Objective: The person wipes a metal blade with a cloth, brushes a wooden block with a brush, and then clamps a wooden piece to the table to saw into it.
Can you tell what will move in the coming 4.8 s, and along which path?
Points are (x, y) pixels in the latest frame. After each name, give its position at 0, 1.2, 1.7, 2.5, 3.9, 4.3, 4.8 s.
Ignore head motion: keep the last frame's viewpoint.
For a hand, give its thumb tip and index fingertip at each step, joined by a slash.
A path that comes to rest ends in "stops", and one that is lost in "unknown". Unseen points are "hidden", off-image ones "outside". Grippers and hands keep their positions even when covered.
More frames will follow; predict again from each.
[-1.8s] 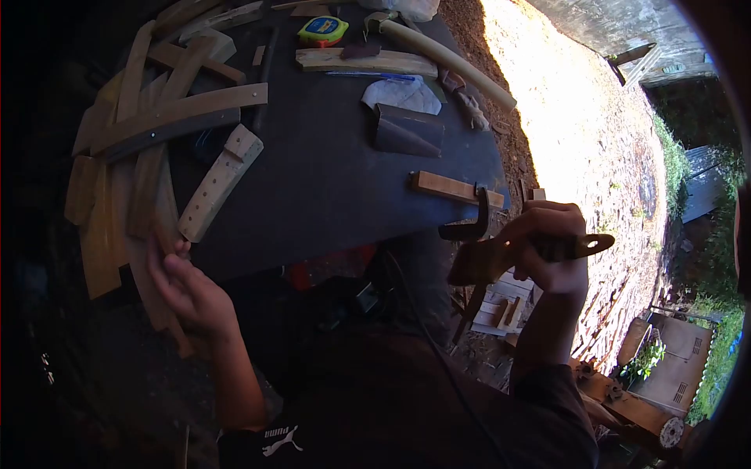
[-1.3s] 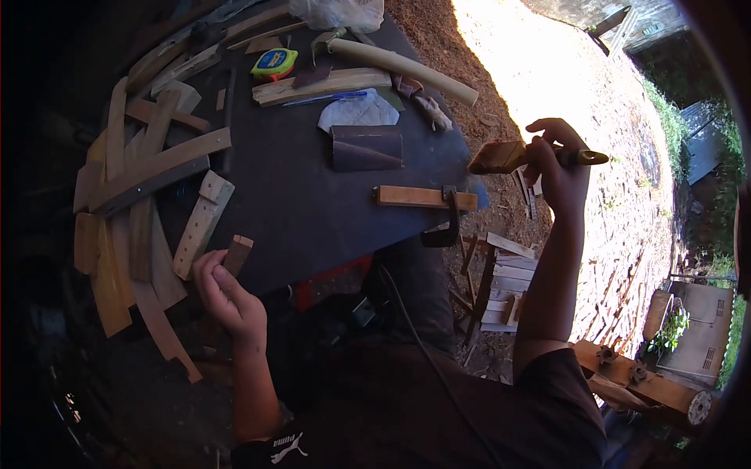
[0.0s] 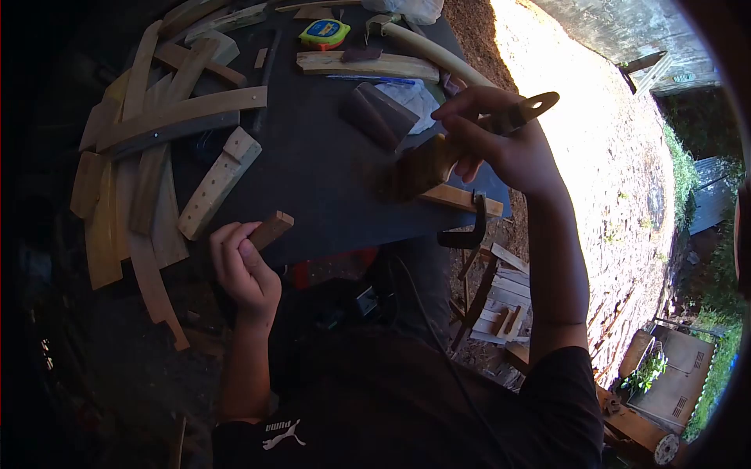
wide paintbrush with yellow handle: (464, 143) (424, 176) (449, 141) (388, 171) (468, 250) (328, 278) (320, 215)
short wooden block with hole: (268, 232) (264, 247) (266, 249) (263, 247) (234, 233) (186, 254) (149, 310)
left hand: (244, 239)/(251, 223) (243, 250)/(250, 234) (244, 250)/(252, 235) (241, 249)/(249, 234) (211, 244)/(223, 226) (173, 266)/(185, 246) (136, 322)/(150, 297)
right hand: (449, 117)/(442, 112) (433, 141)/(428, 135) (430, 121)/(438, 119) (378, 151)/(374, 142) (480, 234)/(482, 254) (339, 280)/(353, 285) (340, 199)/(340, 205)

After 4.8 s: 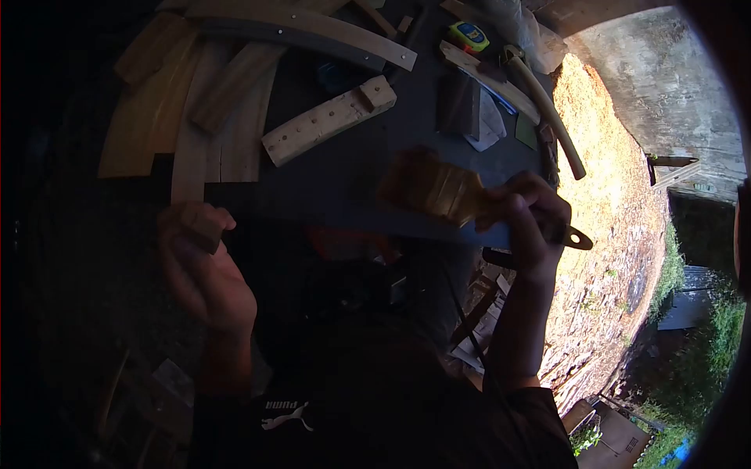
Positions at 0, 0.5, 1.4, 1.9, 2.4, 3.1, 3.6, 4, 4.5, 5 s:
wide paintbrush with yellow handle: (474, 202) (510, 174) (494, 203) (388, 218) (313, 266) (354, 286) (334, 316) (368, 334) (376, 319) (428, 268)
short wooden block with hole: (202, 229) (212, 217) (151, 229) (155, 213) (164, 210) (225, 230) (267, 244) (280, 250) (303, 253) (331, 254)
dark curled sandpaper sheet: (459, 107) (426, 107) (434, 100) stops
white paper sheet: (489, 121) (460, 110) (457, 90) stops
left hand: (176, 239)/(210, 212) (189, 227)/(216, 209) (139, 242)/(156, 216) (139, 230)/(162, 206) (151, 224)/(163, 191) (209, 242)/(231, 216) (248, 249)/(274, 229) (266, 250)/(290, 230) (285, 235)/(308, 209) (317, 230)/(345, 212)
right hand: (508, 197)/(493, 201) (535, 159)/(515, 169) (509, 197)/(495, 206) (377, 227)/(383, 237) (297, 290)/(294, 289) (322, 335)/(347, 323) (333, 354)/(353, 351) (374, 362)/(397, 354) (410, 357)/(435, 350) (487, 310)/(487, 313)

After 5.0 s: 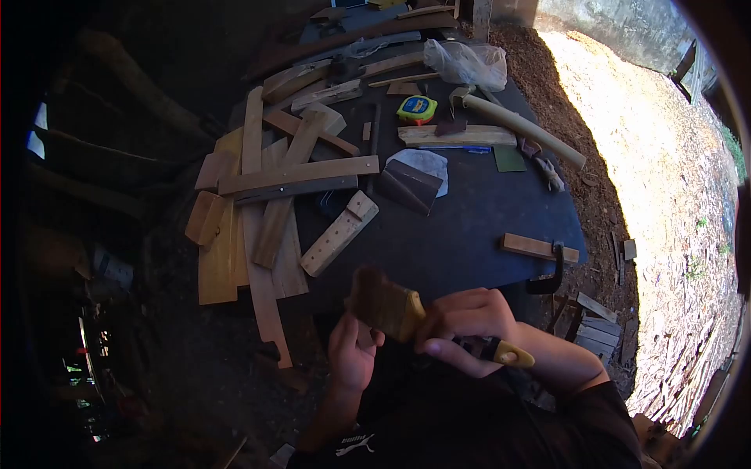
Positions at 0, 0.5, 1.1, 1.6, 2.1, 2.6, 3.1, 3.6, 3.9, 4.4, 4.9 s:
wide paintbrush with yellow handle: (422, 322) (444, 335) (449, 305) (488, 325) (531, 172) stops
short wooden block with hole: (361, 328) (366, 317) (370, 317) (376, 311) (362, 294) (420, 278) (535, 246) stops
black metal C-clamp: (554, 279) (554, 279) (554, 279) (554, 279) (554, 279) (554, 279) (554, 279) (537, 274) (527, 267) (543, 274) (546, 271)
left hand: (344, 314)/(368, 297) (354, 301)/(383, 295) (356, 293)/(393, 285) (363, 284)/(400, 280) (344, 284)/(394, 257) (426, 286)/(425, 254) (530, 256)/(539, 235) stops
right hand: (424, 345)/(442, 347) (452, 351)/(477, 350) (462, 320)/(480, 334) (514, 295)/(521, 311) (573, 190)/(554, 175) (577, 210)/(567, 195) (579, 291)/(579, 280) (542, 251)/(529, 244) (526, 239)/(515, 244) (509, 241)/(505, 243) (500, 246)/(494, 240)

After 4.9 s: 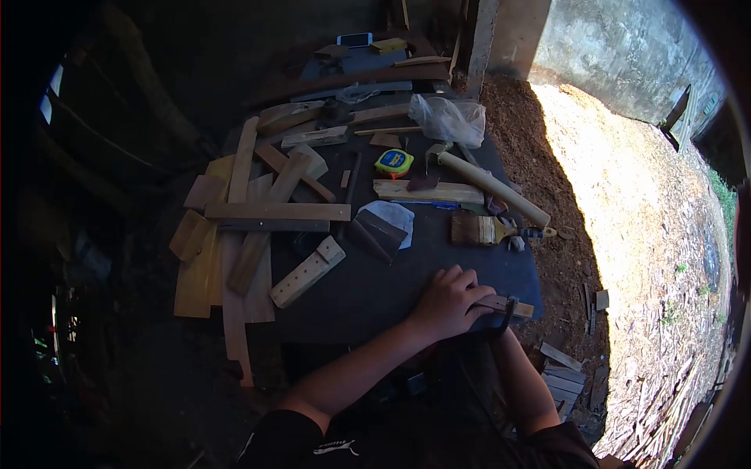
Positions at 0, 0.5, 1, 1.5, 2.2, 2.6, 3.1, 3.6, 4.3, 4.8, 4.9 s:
short wooden block with hole: (487, 303) (485, 303) (486, 303) (487, 300) (512, 319) (507, 318) (512, 323) (559, 305) (524, 310) stops
long rectangular wooden block: (509, 306) (509, 306) (509, 306) (509, 306) (490, 301) (521, 268) (463, 264) stops
black metal C-clamp: (505, 322) (507, 320) (503, 325) (504, 326) (521, 315) (519, 319) (518, 321) (518, 324) stops
left hand: (483, 311)/(491, 294) (484, 309)/(488, 292) (484, 310)/(490, 293) (484, 310)/(487, 291) (515, 334)/(501, 322) (511, 330)/(500, 321) (511, 333)/(502, 323) (511, 343)/(500, 326) stops
right hand: (461, 296)/(457, 291) (483, 309)/(479, 296) (467, 308)/(474, 296) (492, 326)/(502, 312) (517, 321)/(527, 303) (543, 296)/(554, 283) (524, 318)/(524, 300) (574, 304)/(569, 304) (534, 314)/(532, 318) (533, 331)/(530, 325) (523, 333)/(524, 324)

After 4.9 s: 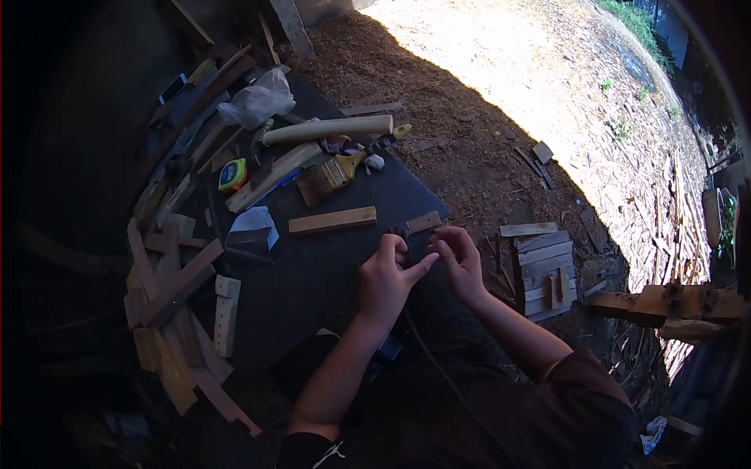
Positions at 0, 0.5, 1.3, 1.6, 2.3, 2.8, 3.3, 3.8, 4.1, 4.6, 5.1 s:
black metal C-clamp: (405, 249) (404, 241) (422, 255) (421, 254) (425, 253) (430, 249) (434, 245) (432, 248) (432, 250) (430, 248) (411, 243)
left hand: (431, 257)/(401, 250) (431, 245)/(405, 223) (401, 239)/(407, 226) (402, 232)/(405, 224) (400, 239)/(408, 223) (399, 236)/(407, 225) (404, 238)/(405, 226) (400, 234)/(405, 224) (398, 239)/(405, 224) (396, 244)/(405, 223) (392, 239)/(409, 223)
right hand: (440, 243)/(438, 232) (414, 248)/(403, 250) (418, 249)/(412, 261) (420, 246)/(412, 247) (409, 242)/(395, 238) (420, 226)/(402, 229) (425, 235)/(419, 240) (449, 234)/(434, 237) (445, 238)/(432, 236) (413, 249)/(405, 246) (414, 243)/(412, 248)

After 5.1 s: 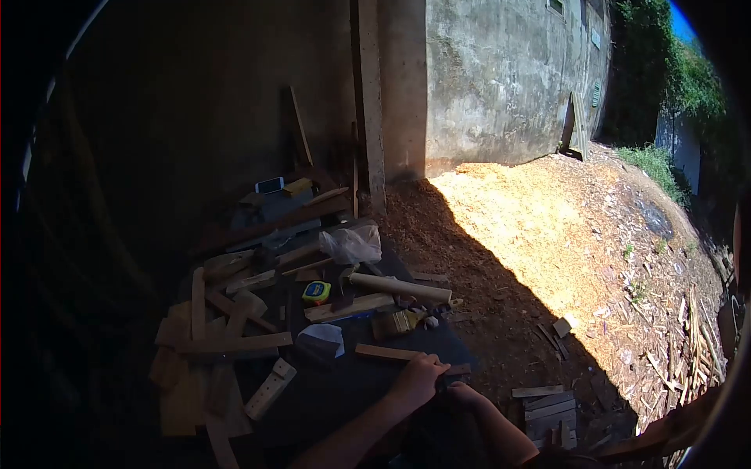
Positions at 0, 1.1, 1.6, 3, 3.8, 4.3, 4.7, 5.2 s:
right hand: (440, 390)/(437, 393) (445, 382)/(439, 384) (442, 385)/(428, 381) (443, 391)/(434, 388) (440, 396)/(436, 388) (445, 388)/(435, 389) (447, 393)/(440, 384) (440, 383)/(431, 382)

